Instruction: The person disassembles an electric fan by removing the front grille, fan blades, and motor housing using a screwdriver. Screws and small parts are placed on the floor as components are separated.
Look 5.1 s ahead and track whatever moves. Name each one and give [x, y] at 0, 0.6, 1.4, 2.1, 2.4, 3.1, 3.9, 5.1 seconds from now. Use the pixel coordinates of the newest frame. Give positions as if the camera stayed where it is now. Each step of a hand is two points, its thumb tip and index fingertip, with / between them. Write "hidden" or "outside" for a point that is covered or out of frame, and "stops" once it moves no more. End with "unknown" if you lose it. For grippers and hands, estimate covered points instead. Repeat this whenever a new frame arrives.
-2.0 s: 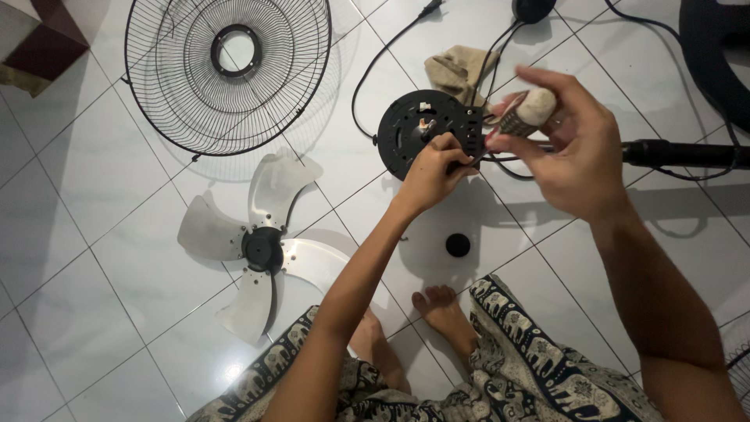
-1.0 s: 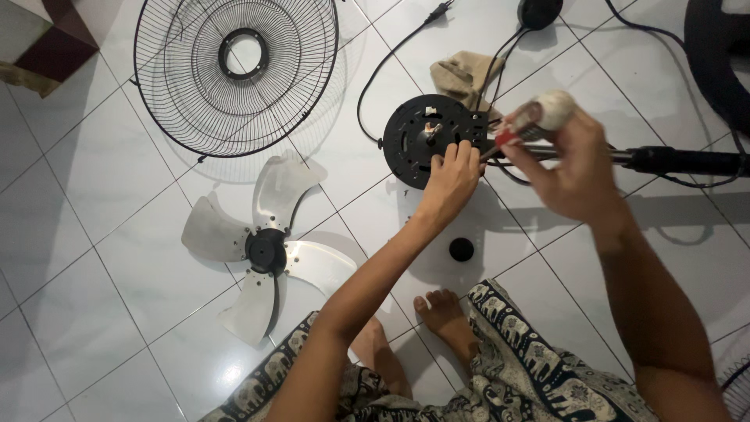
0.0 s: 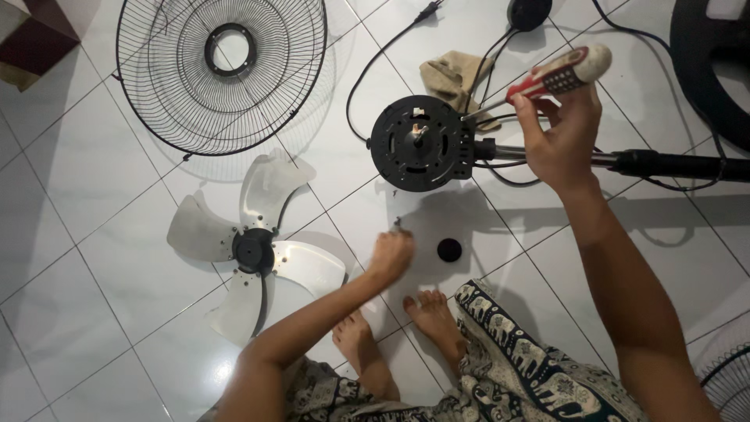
red and white handled screwdriver: [530, 88] [516, 77] [490, 73] [499, 64] [488, 73] [499, 62] [490, 61] [503, 49]
left hand: [404, 243]/[403, 238] [400, 228]/[389, 228] [456, 107]/[464, 67] [493, 93]/[490, 90] [494, 107]/[489, 98] [492, 80]/[493, 66] [507, 75]/[489, 65] [492, 67]/[501, 51]
right hand: [518, 95]/[531, 77] [508, 71]/[527, 70] [474, 91]/[497, 70] [497, 56]/[535, 35] [491, 86]/[487, 55] [499, 43]/[545, 34] [506, 68]/[482, 23] [513, 61]/[504, 38]

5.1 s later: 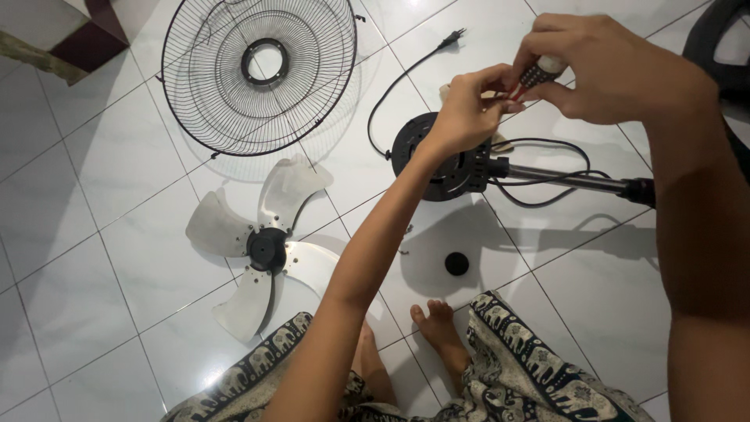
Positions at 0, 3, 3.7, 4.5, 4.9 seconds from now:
red and white handled screwdriver: [521, 87] hidden [540, 102] [549, 90] [552, 100]
right hand: [531, 97]/[524, 76] [311, 407]/[331, 388] [552, 103]/[557, 72] [550, 76]/[577, 56] [573, 101]/[560, 81]

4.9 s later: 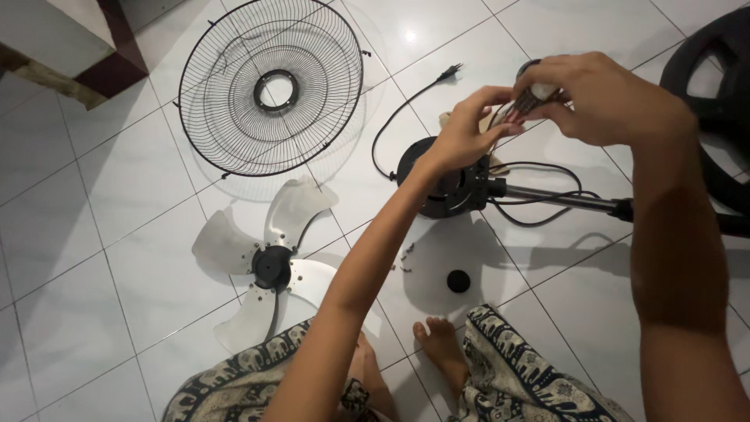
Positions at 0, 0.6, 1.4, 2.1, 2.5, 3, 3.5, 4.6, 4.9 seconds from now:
red and white handled screwdriver: [518, 115] [518, 111] [522, 115] [518, 114] [519, 127] [536, 117] [570, 114] [538, 260] [522, 255]
short silver screw: hidden hidden hidden hidden hidden hidden hidden [374, 230] [402, 247]
left hand: [521, 132]/[515, 105] [534, 136]/[514, 119] [521, 127]/[525, 104] [516, 134]/[505, 122] [501, 140]/[514, 129] [484, 167]/[487, 144] [478, 149]/[480, 148] [378, 221]/[373, 225] [402, 244]/[397, 245]
right hand: [533, 115]/[522, 98] [515, 100]/[547, 90] [522, 93]/[566, 90] [509, 116]/[541, 81] [518, 139]/[517, 118] [526, 111]/[550, 81] [587, 107]/[607, 84] [558, 225]/[562, 226] [538, 223]/[547, 225]

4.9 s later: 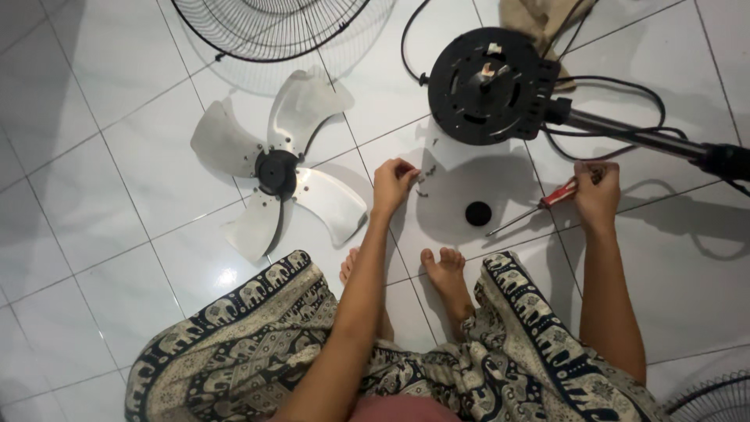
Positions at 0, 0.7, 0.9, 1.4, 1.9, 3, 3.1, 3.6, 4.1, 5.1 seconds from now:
short silver screw: [409, 197] [404, 190] [403, 188] [405, 187] [405, 185] [378, 172] stops
short silver screw: [417, 173] [403, 183] hidden hidden hidden [382, 166] stops
short silver screw: hidden hidden hidden hidden hidden [406, 195] [406, 195] [416, 188] [425, 183] [389, 173]
short silver screw: hidden hidden hidden hidden hidden hidden hidden hidden [440, 176] [392, 165]
left hand: [417, 170]/[411, 170] [403, 192]/[405, 182] [403, 192]/[403, 180] [413, 193]/[406, 183] [410, 188]/[407, 185] [382, 182]/[376, 171] [383, 184]/[379, 173] [429, 184]/[423, 175] [432, 180]/[429, 176] [376, 168]/[384, 162]
right hand: [580, 162]/[589, 165] [566, 170]/[590, 165] [560, 174]/[579, 166] [432, 206]/[438, 193] [436, 196]/[442, 192] [416, 163]/[410, 158] [436, 164]/[432, 160] [443, 178]/[441, 171] [444, 175]/[443, 170] [394, 164]/[390, 161]

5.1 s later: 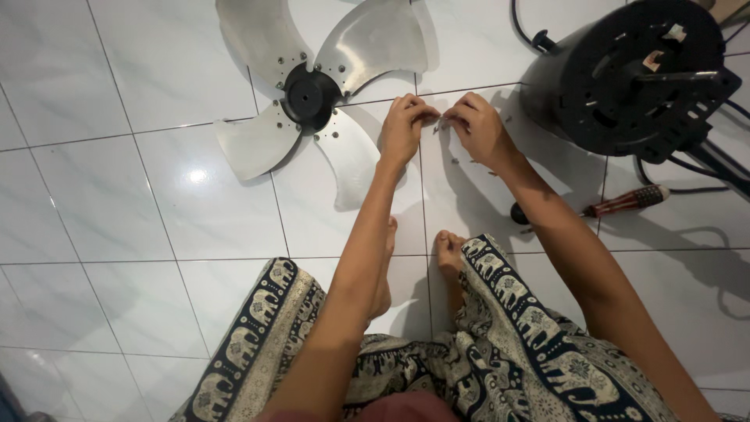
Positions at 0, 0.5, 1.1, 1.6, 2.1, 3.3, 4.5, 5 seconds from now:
metal screw: [507, 120] [507, 120] [507, 120] [507, 120] [507, 120] hidden [509, 177] [508, 175]
left hand: [423, 118]/[435, 113] [425, 118]/[435, 111] [461, 150]/[458, 146] [448, 168]/[450, 159] [476, 184]/[474, 179] [471, 173]/[469, 165] [480, 186]/[480, 178] [490, 191]/[490, 182]
right hand: [450, 121]/[448, 116] [459, 119]/[457, 111] [512, 141]/[511, 121] [515, 145]/[520, 145] [520, 163]/[518, 160] [501, 183]/[510, 178] stops

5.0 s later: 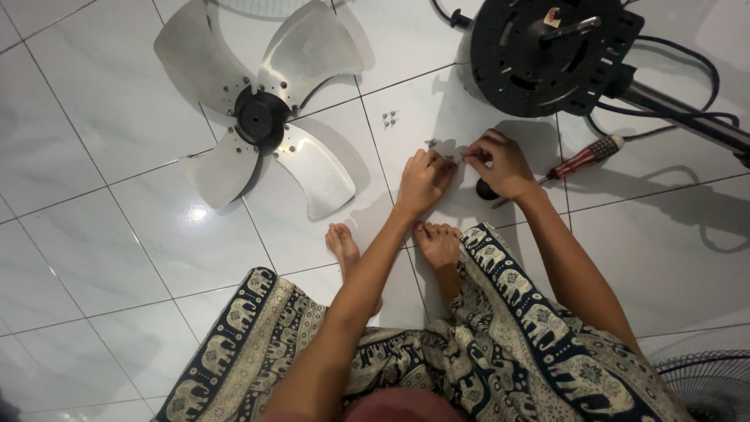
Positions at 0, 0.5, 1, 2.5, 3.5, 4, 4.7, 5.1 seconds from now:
metal screw: [464, 154] [462, 157] [461, 157] [460, 166] stops
metal screw: [431, 142] [431, 142] [431, 142] [440, 154] stops
left hand: [452, 173]/[450, 163] [446, 174]/[442, 166] [426, 164]/[417, 150] [437, 177]/[434, 167] [418, 162]/[413, 159] [418, 165]/[414, 161] [445, 187]/[450, 173] [447, 187]/[451, 171]

